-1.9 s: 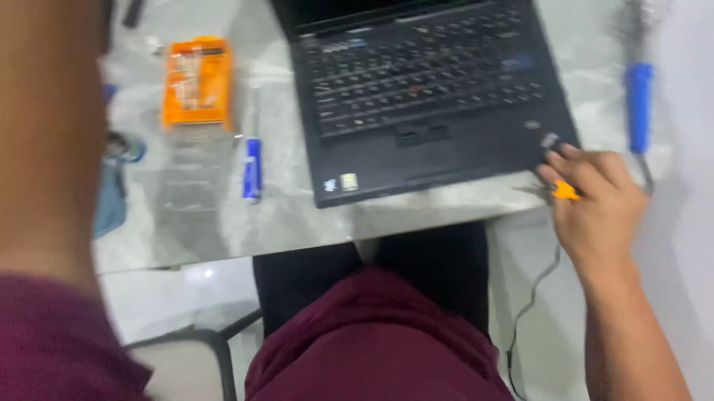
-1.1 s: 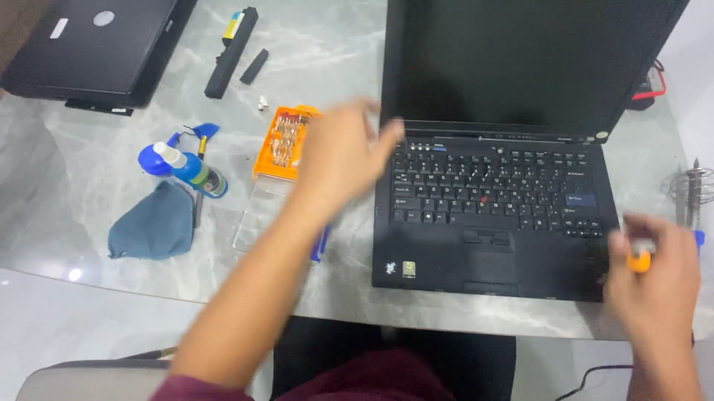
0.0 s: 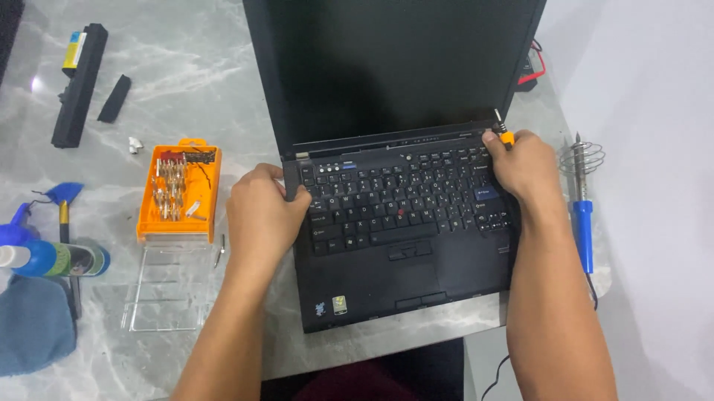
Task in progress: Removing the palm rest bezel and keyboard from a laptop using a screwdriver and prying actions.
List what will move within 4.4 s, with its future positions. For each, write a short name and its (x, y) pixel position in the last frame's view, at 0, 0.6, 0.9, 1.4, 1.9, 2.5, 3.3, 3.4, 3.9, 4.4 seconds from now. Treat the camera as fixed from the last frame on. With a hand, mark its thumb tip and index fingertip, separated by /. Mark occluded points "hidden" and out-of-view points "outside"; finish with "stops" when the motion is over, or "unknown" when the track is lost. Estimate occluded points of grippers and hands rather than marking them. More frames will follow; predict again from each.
black ThinkPad laptop: (396, 162) (395, 163) (398, 166) (397, 179) (405, 182) (403, 183) (400, 186) (401, 184) (401, 191) (397, 188)
black palm rest bezel: (411, 276) (409, 273) (410, 267) (408, 261) (406, 263) (407, 267) (415, 269) (416, 264) stops
orange and black screwdriver: (508, 139) (513, 148) (523, 166) (535, 200) (547, 221) (548, 242) (556, 246) (563, 247) (536, 256) (458, 251)
left hand: (297, 192)/(276, 176) (350, 260)/(313, 206) (399, 323)/(401, 263) (402, 322)/(401, 262) (402, 325)/(403, 265) (401, 323)/(383, 254) (348, 334)/(331, 260) (347, 334)/(330, 259) stops
right hand: (490, 134)/(510, 145) (492, 135)/(514, 161) (503, 157)/(524, 189) (514, 192)/(539, 227) (524, 214)/(549, 244) (510, 252)/(554, 265) (531, 240)/(547, 261) (534, 241)/(552, 259) (511, 254)/(538, 254) (455, 318)/(463, 264)

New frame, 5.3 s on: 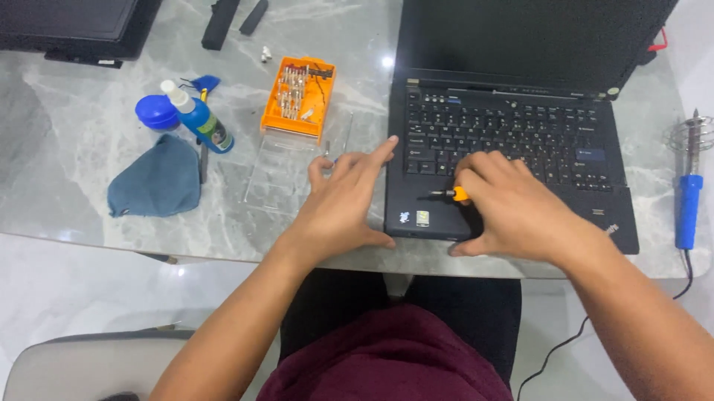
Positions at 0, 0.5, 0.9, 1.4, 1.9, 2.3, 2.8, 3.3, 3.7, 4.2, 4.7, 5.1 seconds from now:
black ThinkPad laptop: (508, 111) (488, 110) (484, 112) (478, 110) (478, 110) (472, 118) (492, 118) (496, 120) (494, 121) (497, 121) (493, 118) (500, 123)
black palm rest bezel: (508, 219) (495, 215) (496, 215) (491, 214) (497, 214) (500, 215) (507, 220) (502, 225) (501, 225) (491, 226) (527, 190) (558, 197)
orange and black screwdriver: (461, 194) (439, 179) (434, 189) (429, 198) (437, 197) (447, 197) (452, 201) (444, 210) (441, 213) (431, 208) (543, 133) (573, 138)
left hand: (394, 252)/(390, 139) (387, 238)/(376, 141) (391, 249)/(376, 145) (390, 254)/(378, 155) (387, 254)/(383, 163) (386, 212)/(377, 136) (397, 144)/(380, 112) (413, 162)/(387, 120) (407, 164)/(388, 125) (405, 171)/(381, 110) (407, 172)/(393, 118) (405, 170)/(390, 115)
right hand: (460, 260)/(462, 191) (447, 254)/(443, 183) (447, 255)/(434, 188) (444, 250)/(432, 204) (449, 250)/(439, 208) (459, 249)/(451, 210) (464, 256)/(455, 216) (457, 261)/(448, 219) (456, 260)/(444, 220) (442, 264)/(435, 215) (511, 221)/(532, 155) (526, 225)/(550, 157)

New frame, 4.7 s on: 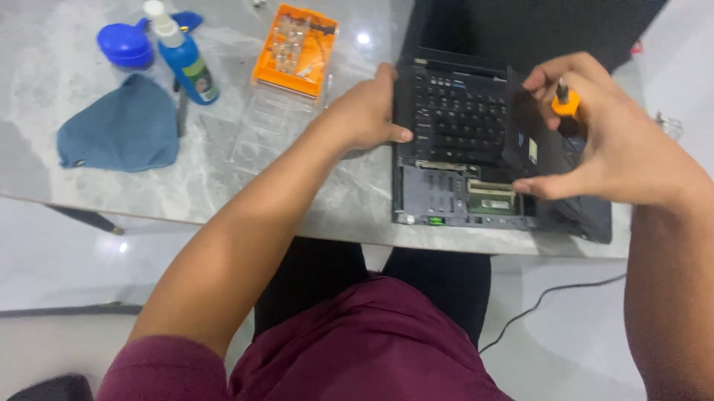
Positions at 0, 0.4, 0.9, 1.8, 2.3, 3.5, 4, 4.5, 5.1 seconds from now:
black ThinkPad laptop: (496, 95) (501, 99) (469, 75) stops
black palm rest bezel: (541, 162) (573, 168) (516, 175) (538, 203) (553, 208) (495, 176) (495, 175) (523, 157) (529, 137)
orange and black screwdriver: (566, 105) (598, 110) (510, 128) (645, 213) (684, 205) (630, 184) (636, 180) (677, 169) (680, 157)
left hand: (411, 141)/(399, 84) (412, 138)/(399, 79) (474, 206)/(496, 87) (455, 224)/(483, 134) (451, 240)/(476, 157) (406, 209)/(438, 120) (393, 199)/(421, 114) (419, 161)/(424, 123) (421, 116)/(423, 104)
right hand: (521, 192)/(551, 126) (539, 195)/(571, 129) (488, 207)/(490, 122) (596, 258)/(638, 222) (630, 256)/(670, 221) (561, 221)/(612, 200) (573, 226)/(626, 198) (613, 194)/(658, 186) (623, 154)/(641, 165)

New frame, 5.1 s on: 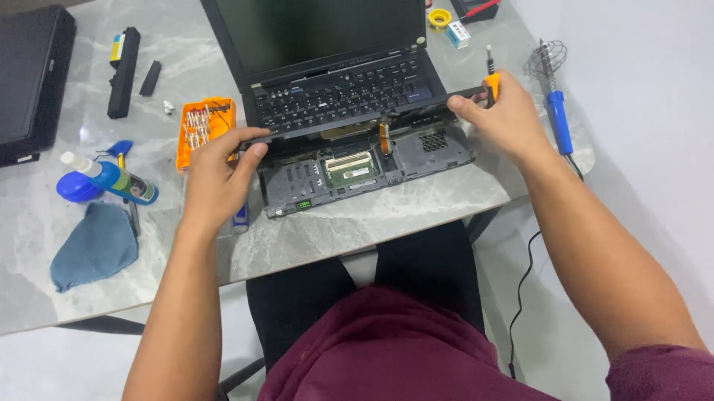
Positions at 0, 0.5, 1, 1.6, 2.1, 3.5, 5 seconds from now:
black ThinkPad laptop: (340, 87) (340, 87) (340, 87) (340, 87) (340, 87) (340, 87) (324, 79)
black palm rest bezel: (363, 124) (357, 122) (339, 124) (294, 113) (276, 111) (288, 110) (320, 86)
orange and black screwdriver: (492, 85) (496, 133) (491, 149) (460, 152) stops
left hand: (263, 146)/(269, 136) (260, 135)/(265, 127) (259, 132)/(256, 122) (258, 136)/(249, 123) (246, 130)/(245, 123) (251, 133)/(247, 122) (240, 105)/(236, 95)
right hand: (448, 103)/(477, 102) (477, 123)/(491, 126) (470, 150)/(486, 138) (388, 154)/(397, 159) (384, 156)/(390, 158) (382, 154)/(389, 154) (380, 147)/(386, 131)

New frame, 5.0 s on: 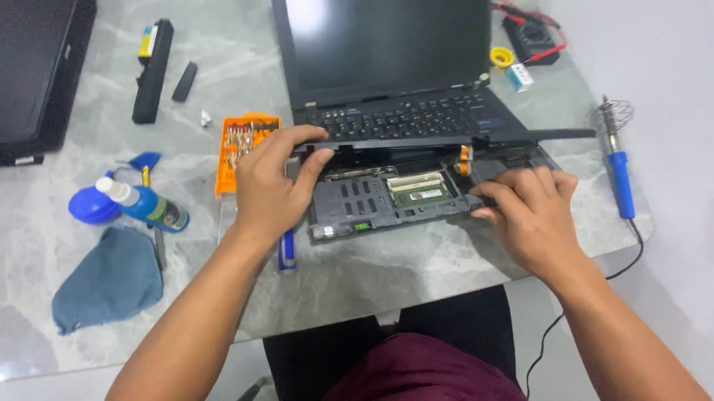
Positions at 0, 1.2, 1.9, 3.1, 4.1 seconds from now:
black ThinkPad laptop: (396, 111) (408, 114) (425, 121) (425, 127) (454, 162)
black palm rest bezel: (435, 141) (467, 78) (496, 69) (481, 117) (553, 156)
left hand: (330, 150)/(325, 136) (318, 75)/(318, 69) (353, 110)/(354, 103) (335, 48)/(311, 30) (333, 79)/(309, 51)
right hand: (470, 207)/(478, 189) (535, 138)/(534, 119) (600, 107)/(575, 88) (561, 109)/(559, 133) (636, 133)/(619, 129)

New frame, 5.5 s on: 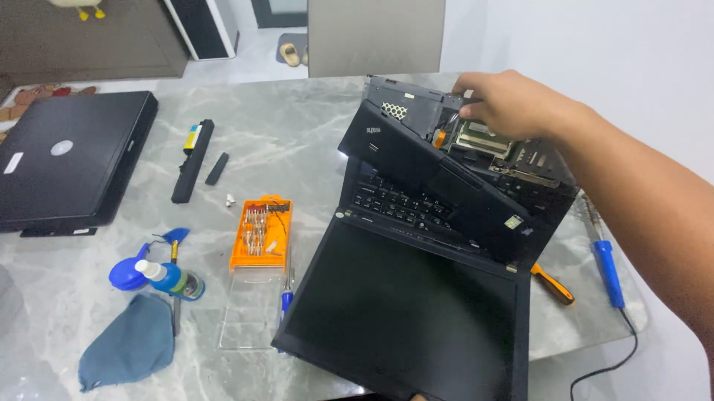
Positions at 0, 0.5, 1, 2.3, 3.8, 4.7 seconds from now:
black ThinkPad laptop: (430, 239) (414, 229) (418, 236) (389, 245) (382, 224) (382, 224)
black palm rest bezel: (444, 180) (416, 178) (420, 178) (377, 199) (360, 205) (370, 205)
right hand: (462, 112)/(459, 99) (440, 108)/(432, 92) (442, 99)/(436, 86) (387, 123)/(371, 109) (365, 215)/(392, 181) (406, 198)/(419, 200)

